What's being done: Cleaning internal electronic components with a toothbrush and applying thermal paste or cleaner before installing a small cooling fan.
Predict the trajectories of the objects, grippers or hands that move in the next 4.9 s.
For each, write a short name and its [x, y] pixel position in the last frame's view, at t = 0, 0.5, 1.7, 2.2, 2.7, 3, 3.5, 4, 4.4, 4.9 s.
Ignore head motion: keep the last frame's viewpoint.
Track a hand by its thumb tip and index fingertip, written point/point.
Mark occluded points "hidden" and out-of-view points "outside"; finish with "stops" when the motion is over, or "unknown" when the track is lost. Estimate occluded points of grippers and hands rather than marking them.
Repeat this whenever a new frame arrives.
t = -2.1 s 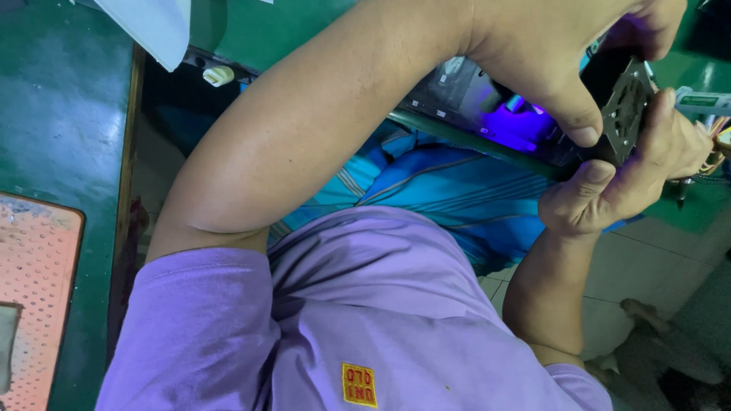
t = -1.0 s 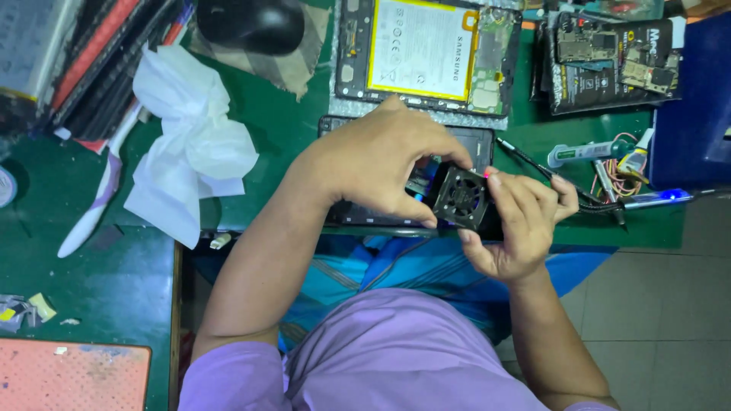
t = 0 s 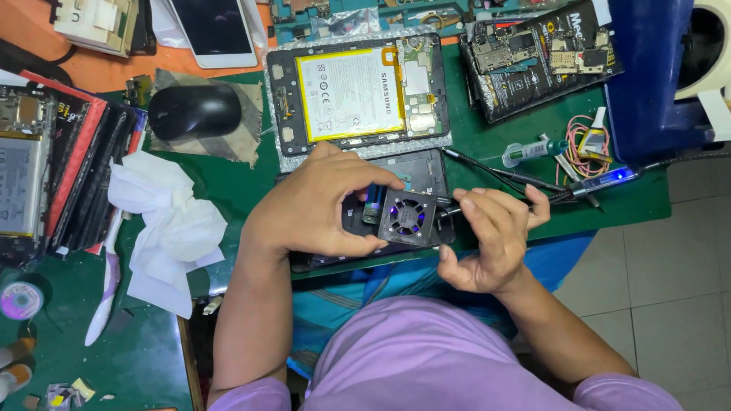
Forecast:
left hand: [382, 245]/[402, 192] [392, 256]/[407, 196] [388, 255]/[408, 199] [391, 254]/[409, 201] stops
right hand: [440, 245]/[462, 201] [440, 217]/[443, 200] [417, 259]/[437, 197] [417, 249]/[432, 197] stops

